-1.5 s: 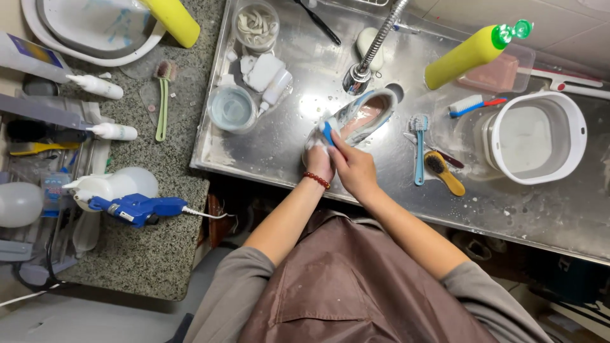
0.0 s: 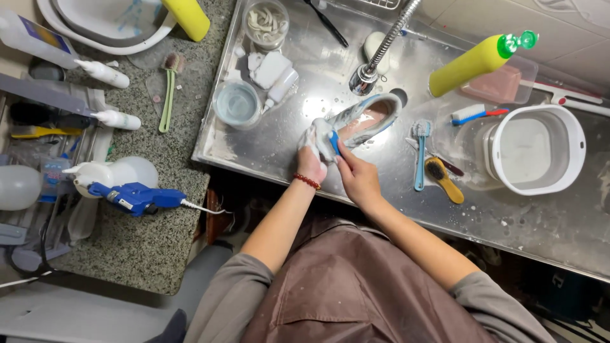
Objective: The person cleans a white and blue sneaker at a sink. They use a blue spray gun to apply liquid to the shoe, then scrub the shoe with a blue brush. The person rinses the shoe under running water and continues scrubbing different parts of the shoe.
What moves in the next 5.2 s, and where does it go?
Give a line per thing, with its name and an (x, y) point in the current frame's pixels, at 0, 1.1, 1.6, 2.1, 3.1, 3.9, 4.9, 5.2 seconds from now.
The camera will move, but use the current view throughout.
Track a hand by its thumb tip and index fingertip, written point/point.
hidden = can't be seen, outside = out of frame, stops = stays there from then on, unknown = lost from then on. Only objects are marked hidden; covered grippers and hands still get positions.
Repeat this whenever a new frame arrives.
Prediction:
white and blue sneaker: (353, 127) (350, 126) (354, 123) (351, 124) (339, 139) (332, 140) (337, 137) (349, 134)
blue brush with red handle: (335, 142) (341, 134) (319, 123) (311, 126) (326, 123) (340, 119) (351, 109) (314, 133)
left hand: (309, 128)/(319, 123) (335, 145)/(334, 130) (326, 136)/(330, 128) (319, 133)/(321, 127) (326, 132)/(332, 128) (320, 133)/(330, 124) (310, 135)/(314, 127) (312, 135)/(321, 134)
right hand: (336, 160)/(338, 141) (348, 150)/(345, 131) (334, 134)/(333, 116) (326, 138)/(323, 119) (339, 132)/(330, 118) (350, 131)/(340, 119) (358, 127)/(353, 111) (325, 149)/(321, 130)

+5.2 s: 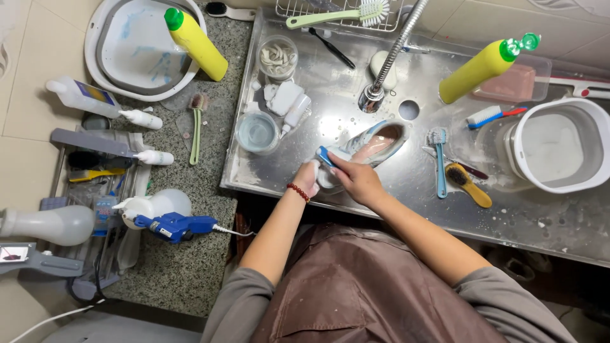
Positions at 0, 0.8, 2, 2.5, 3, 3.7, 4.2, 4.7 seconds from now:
white and blue sneaker: (360, 152) (352, 153) (373, 160) (381, 158) (388, 155) stops
blue brush with red handle: (325, 156) (346, 170) (381, 182) (390, 178) (403, 174) (379, 181) (380, 182) hidden
left hand: (324, 158)/(333, 156) (318, 161)/(326, 156) (362, 173)/(393, 145) (364, 168)/(391, 133) (369, 164)/(391, 126) (373, 164)/(384, 121) (375, 171)/(394, 122) (371, 171)/(391, 124)
right hand: (337, 171)/(331, 153) (350, 180)/(354, 162) (378, 184)/(382, 183) (387, 180)/(388, 183) (393, 180)/(399, 171) (374, 188)/(383, 170) (384, 183)/(383, 187) (387, 169)/(389, 161)

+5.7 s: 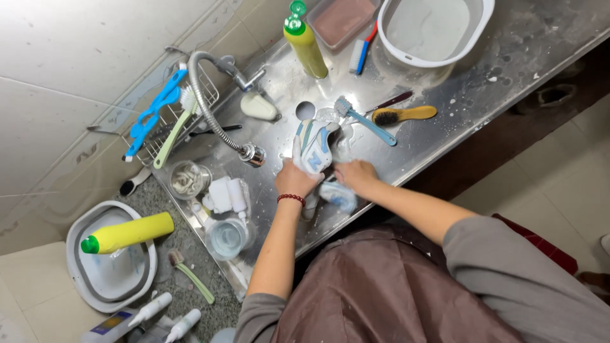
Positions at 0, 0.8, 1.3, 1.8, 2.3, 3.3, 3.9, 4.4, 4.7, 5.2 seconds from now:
white and blue sneaker: (314, 154) (310, 157) (311, 172) (311, 176) (317, 177) (290, 183) (298, 188) (305, 185) (312, 190) (313, 193)
blue brush with red handle: hidden (332, 146) (327, 161) (328, 163) (331, 174) (313, 160) (318, 166) (325, 160) (329, 166) (330, 196)
left hand: (323, 178)/(294, 137) (317, 171)/(296, 153) (301, 172)/(288, 154) (296, 189)/(292, 177) (301, 176)/(295, 171) (292, 198)/(280, 187) (288, 192)/(278, 181) (271, 167)/(264, 172) (294, 168)/(272, 165) (303, 168)/(282, 163)
right hand: (341, 162)/(345, 160) (334, 156)/(332, 142) (334, 173)/(327, 160) (336, 168)/(330, 163) (333, 179)/(334, 176) (323, 167)/(316, 159) (326, 182)/(330, 178) (330, 184)/(335, 178) (334, 183)/(341, 179) (339, 196)/(331, 194)

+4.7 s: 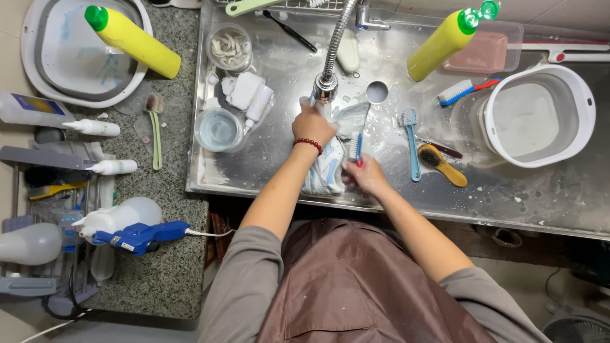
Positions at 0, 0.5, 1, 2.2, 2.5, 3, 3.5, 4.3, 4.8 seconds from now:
blue brush with red handle: (357, 150) (338, 172) (330, 183) hidden hidden (340, 158) (335, 168) hidden hidden
left hand: (335, 124)/(320, 103) (341, 131)/(329, 110) (338, 134)/(321, 104) (321, 175)/(318, 148) (321, 175)/(317, 146) (319, 172)/(316, 148) (315, 175)/(314, 149) (318, 177)/(330, 155) (322, 170)/(324, 147)
right hand: (347, 166)/(355, 168) (345, 179)/(340, 172) (333, 186)/(333, 181) (328, 175)/(328, 166) (327, 177)/(330, 170) (337, 176)/(335, 166) (335, 180)/(330, 168) (321, 186)/(325, 178) (312, 189)/(316, 194)

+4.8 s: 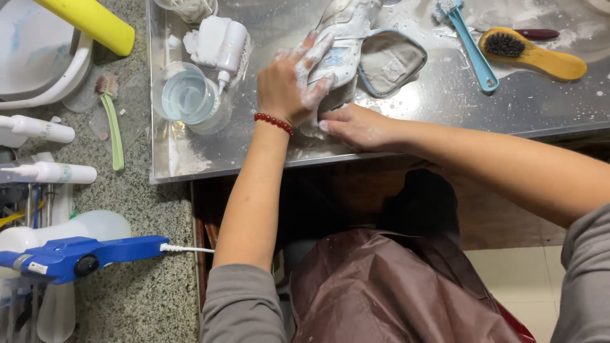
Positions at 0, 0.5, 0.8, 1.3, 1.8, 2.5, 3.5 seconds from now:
white and blue sneaker: (337, 55) (346, 62) (345, 68) (346, 66) (352, 63) (342, 48) (342, 69)
blue brush with red handle: hidden hidden (333, 116) (337, 117) (431, 114) (474, 94) (474, 94)
light blue long-handled brush: (469, 44) (469, 44) (469, 44) (469, 44) (469, 44) (500, 76) (336, 113)
left hand: (326, 79)/(317, 35) (333, 76)/(316, 51) (333, 76)/(317, 56) (330, 70)/(319, 55) (340, 104)/(311, 46) (306, 79)/(301, 50) (335, 72)/(301, 45)
right hand: (321, 126)/(332, 138) (335, 121)/(335, 115) (340, 130)/(336, 119) (348, 125)/(344, 113) (442, 103)/(436, 84) (509, 103)/(513, 73) (350, 141)/(353, 140)

